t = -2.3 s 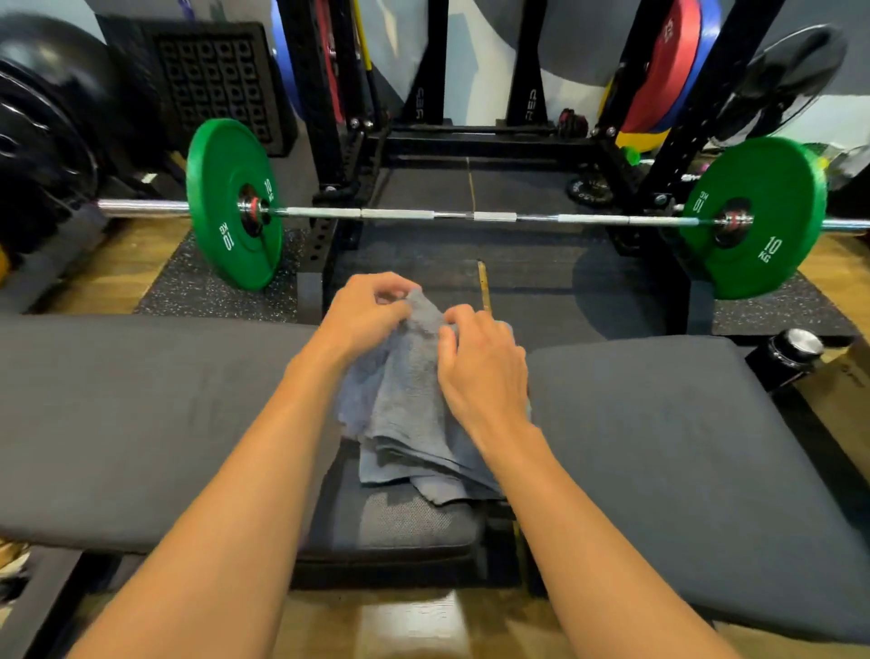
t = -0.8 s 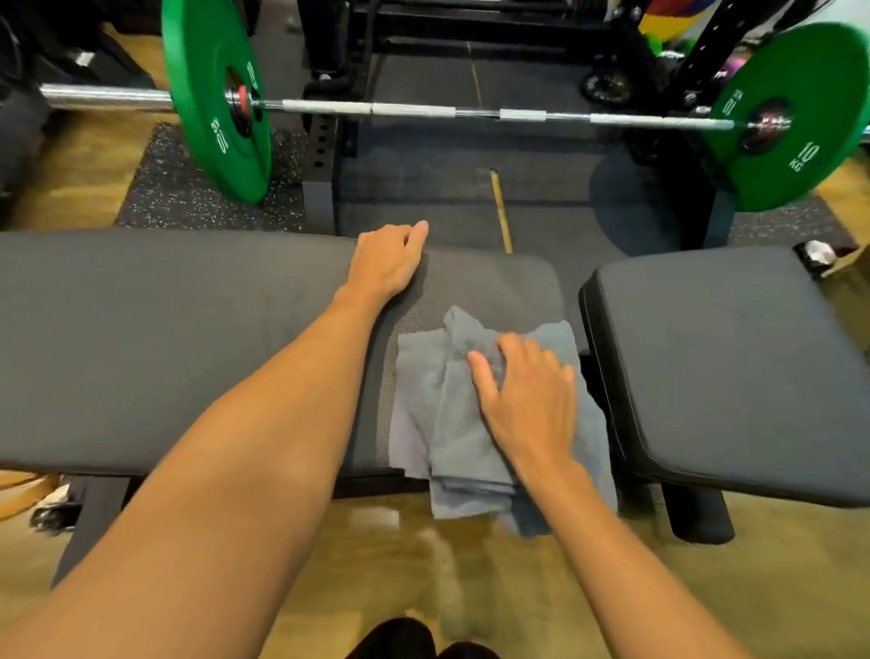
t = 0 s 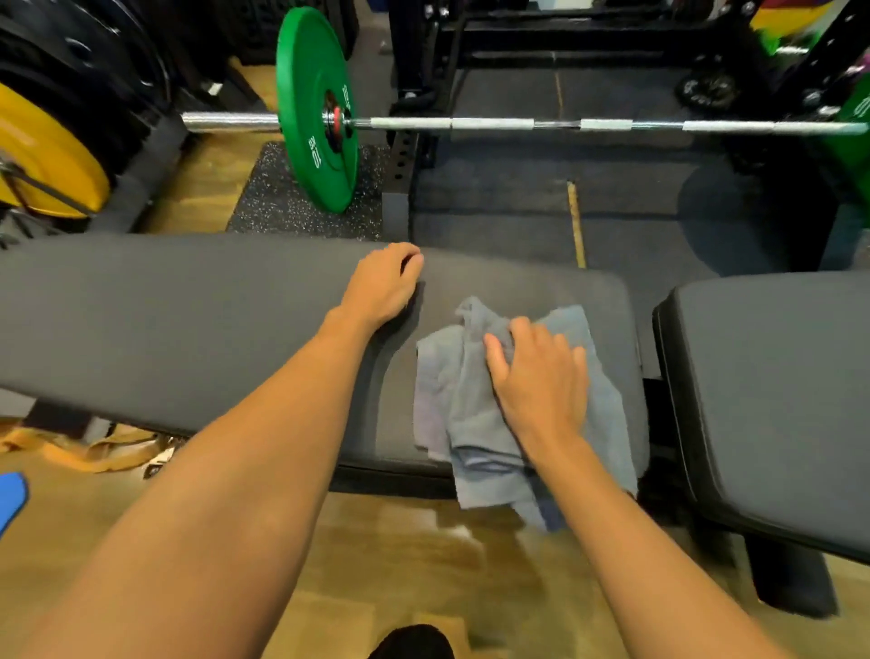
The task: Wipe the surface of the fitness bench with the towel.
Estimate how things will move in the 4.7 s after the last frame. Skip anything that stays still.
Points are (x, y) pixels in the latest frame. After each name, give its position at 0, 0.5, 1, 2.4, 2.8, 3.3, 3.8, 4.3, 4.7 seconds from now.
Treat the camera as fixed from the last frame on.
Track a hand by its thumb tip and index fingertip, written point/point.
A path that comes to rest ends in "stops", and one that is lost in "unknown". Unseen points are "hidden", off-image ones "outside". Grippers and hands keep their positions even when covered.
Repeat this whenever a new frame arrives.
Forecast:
grey towel: (517, 408) (467, 290) (395, 428) (331, 267) (234, 396) (267, 267) (136, 392) (188, 266) (87, 372)
left hand: (415, 257)/(417, 258) (382, 229)/(396, 239) (328, 276)/(339, 264) (250, 245)/(243, 247) (215, 248)/(241, 243) (165, 245)/(181, 238) (123, 257)/(131, 243) (88, 248)/(106, 249) (67, 254)/(88, 240)
right hand: (493, 339)/(515, 349) (439, 222)/(458, 235) (386, 362)/(404, 384) (298, 196)/(321, 210) (228, 326)/(238, 347) (246, 200)/(258, 216) (126, 337)/(145, 356) (152, 204)/(180, 220) (62, 321)/(89, 341)

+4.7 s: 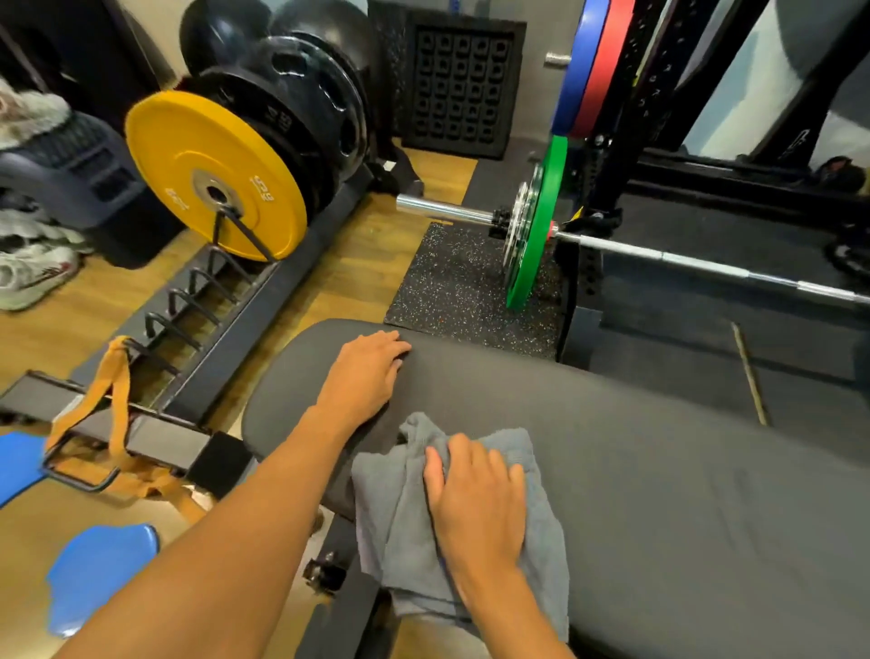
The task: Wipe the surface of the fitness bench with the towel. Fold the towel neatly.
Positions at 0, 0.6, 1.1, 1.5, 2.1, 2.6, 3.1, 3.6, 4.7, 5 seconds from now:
grey towel: (455, 523) (444, 374) (340, 481) (372, 356) (302, 415) (348, 358) (406, 257) (457, 254) (530, 180) (503, 99)
left hand: (396, 357)/(409, 342) (349, 341)/(353, 324) (310, 333)/(331, 329) (284, 297)/(300, 288) (256, 319)/(265, 323) (360, 307)/(360, 280) (445, 90)/(459, 113) (492, 158)/(524, 124) outside outside
right hand: (431, 453)/(448, 479) (420, 303)/(437, 317) (336, 415)/(344, 443) (353, 279)/(369, 295) (316, 327)/(325, 350) (414, 241)/(382, 248) (469, 83)/(469, 79) (540, 81)/(530, 90) outside unknown

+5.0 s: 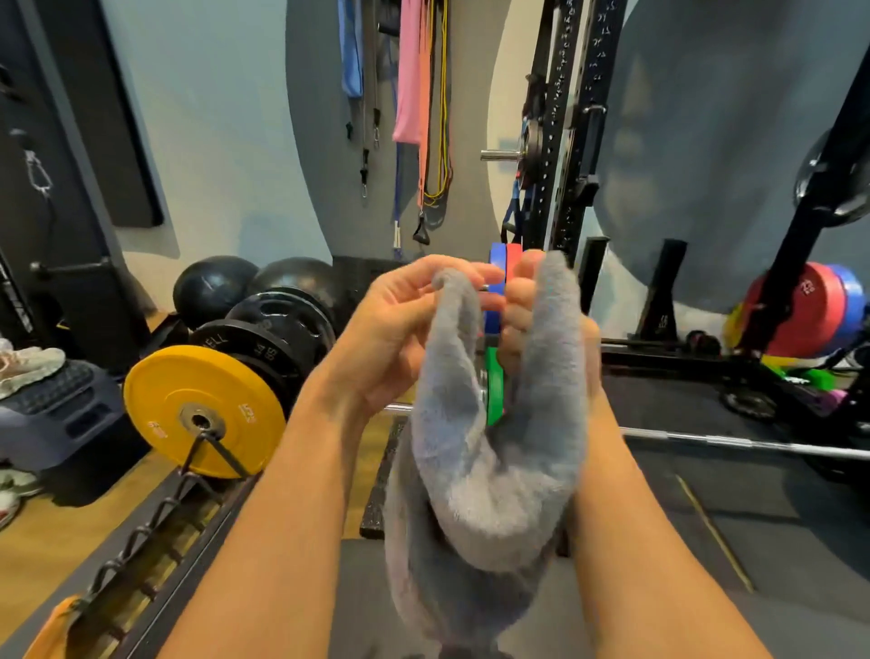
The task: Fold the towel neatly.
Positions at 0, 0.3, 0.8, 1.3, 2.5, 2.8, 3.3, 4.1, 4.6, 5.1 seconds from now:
grey towel: (487, 462) (480, 471) (454, 468) (383, 420) (410, 442) (404, 538) (416, 609) (354, 595) (534, 610) outside
left hand: (464, 294)/(478, 284) (493, 314)/(510, 310) (445, 319)/(453, 304) (388, 295)/(396, 280) (329, 331)/(343, 324) (328, 529)/(342, 543) (341, 562)/(356, 544) (343, 569)/(336, 537) (533, 583)/(510, 545) outside/(843, 596)

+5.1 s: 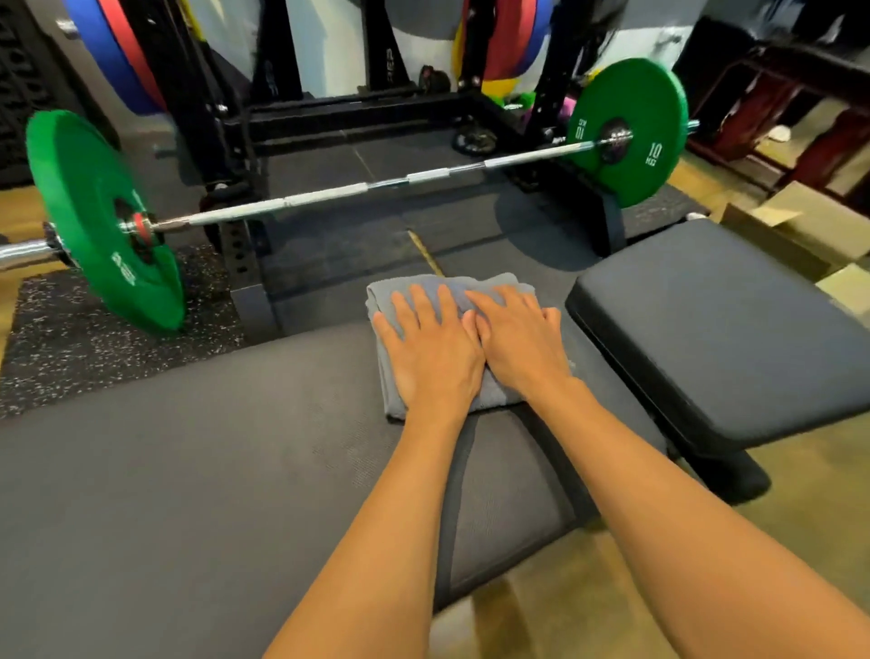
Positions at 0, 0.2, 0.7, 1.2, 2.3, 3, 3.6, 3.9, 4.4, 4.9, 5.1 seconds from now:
grey towel: (465, 344) (537, 335) (555, 446) (37, 597) outside (530, 355) (546, 343) (688, 278) (660, 300) (701, 272) (730, 260)
left hand: (468, 313)/(437, 282) (548, 308)/(521, 278) (557, 446)/(525, 395) outside outside (524, 334)/(501, 315) (525, 323)/(518, 299) (653, 261)/(641, 244) (638, 261)/(610, 249) (695, 235)/(665, 226) (746, 224)/(718, 215)
right hand: (477, 311)/(467, 301) (556, 309)/(546, 301) (569, 436)/(568, 407) outside/(35, 523) outside (536, 323)/(551, 292) (551, 308)/(561, 293) (705, 218)/(699, 213) (636, 255)/(629, 259) (689, 229)/(679, 237) (746, 217)/(727, 226)

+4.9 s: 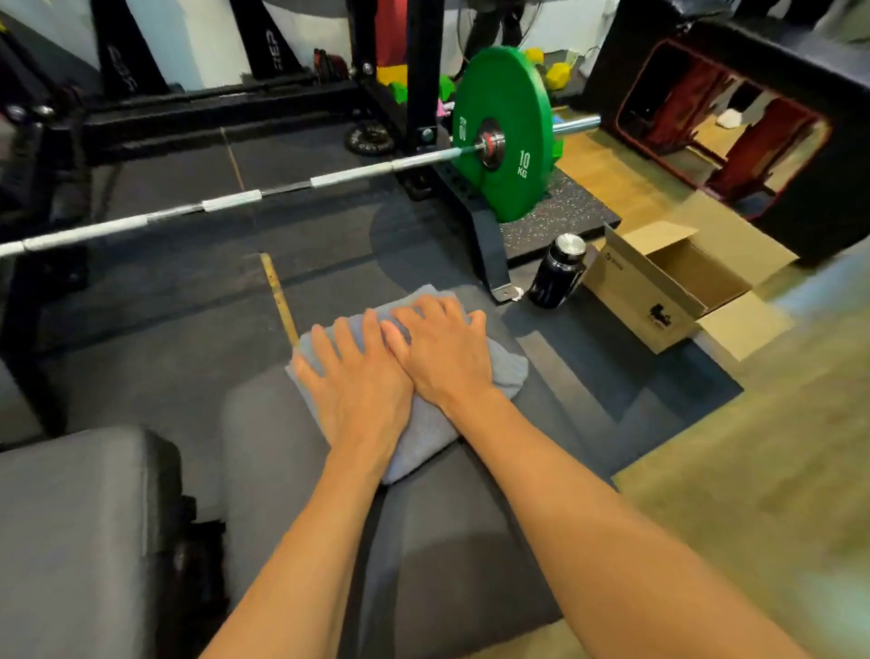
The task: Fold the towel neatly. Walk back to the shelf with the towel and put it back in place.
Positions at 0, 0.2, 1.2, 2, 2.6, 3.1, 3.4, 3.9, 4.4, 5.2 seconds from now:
grey towel: (408, 380) (472, 351) (310, 473) (458, 484) (470, 365) (489, 458) (410, 478) (381, 466) (404, 417) hidden
left hand: (381, 337)/(363, 315) (478, 310)/(460, 290) (276, 434)/(257, 390) (438, 449)/(408, 420) (466, 322)/(441, 302) (475, 448)/(379, 393) (376, 429)/(361, 432) (324, 393)/(326, 396) (327, 338)/(339, 360) unknown
right hand: (387, 322)/(400, 323) (483, 297)/(484, 300) (290, 414)/(309, 408) (453, 436)/(453, 407) (471, 317)/(481, 303) (507, 400)/(572, 391) (430, 402)/(489, 409) (413, 417)/(456, 419) (478, 339)/(486, 361) unknown

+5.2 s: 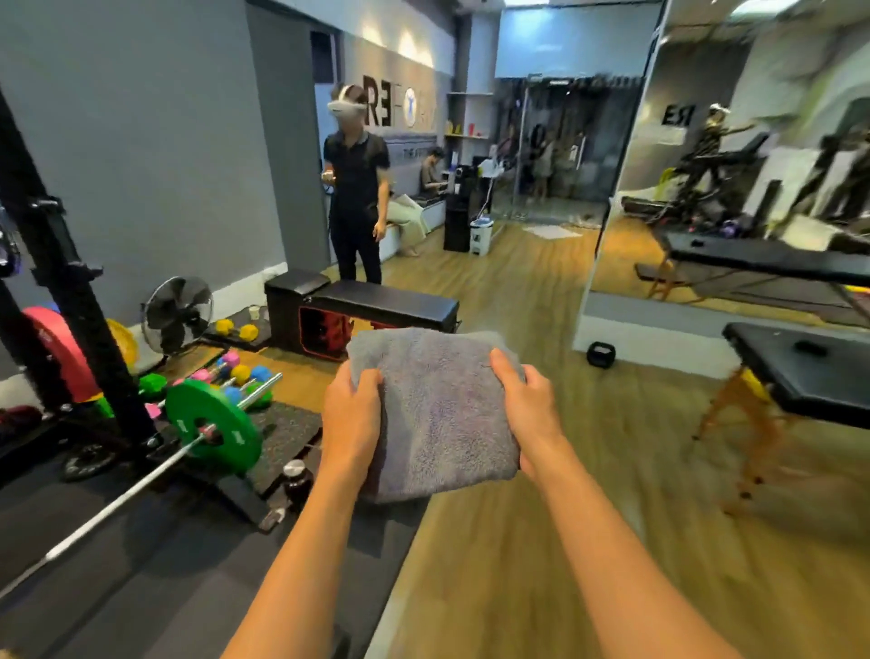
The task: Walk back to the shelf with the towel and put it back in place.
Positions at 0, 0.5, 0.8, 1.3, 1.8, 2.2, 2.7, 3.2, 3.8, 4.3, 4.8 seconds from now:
grey towel: (435, 412) (620, 281) (597, 243) (572, 205) (553, 184) (555, 177) (567, 174) (601, 174) (660, 190) (652, 211) (644, 252)
left hand: (375, 371)/(384, 367) (584, 246)/(584, 248) (570, 218)/(572, 220) (556, 188)/(558, 190) (542, 172)/(543, 173) (547, 167)/(549, 168) (560, 166)/(561, 167) (598, 167)/(598, 168) (669, 185)/(669, 186) (664, 205)/(668, 208) (654, 250)/(661, 252)
right hand: (489, 353)/(485, 370) (670, 237)/(658, 254) (632, 209)/(624, 222) (595, 184)/(591, 194) (569, 170)/(566, 178) (569, 166)/(568, 172) (578, 165)/(576, 171) (612, 166)/(611, 171) (665, 184)/(665, 189) (646, 206)/(645, 211) (639, 247)/(637, 246)

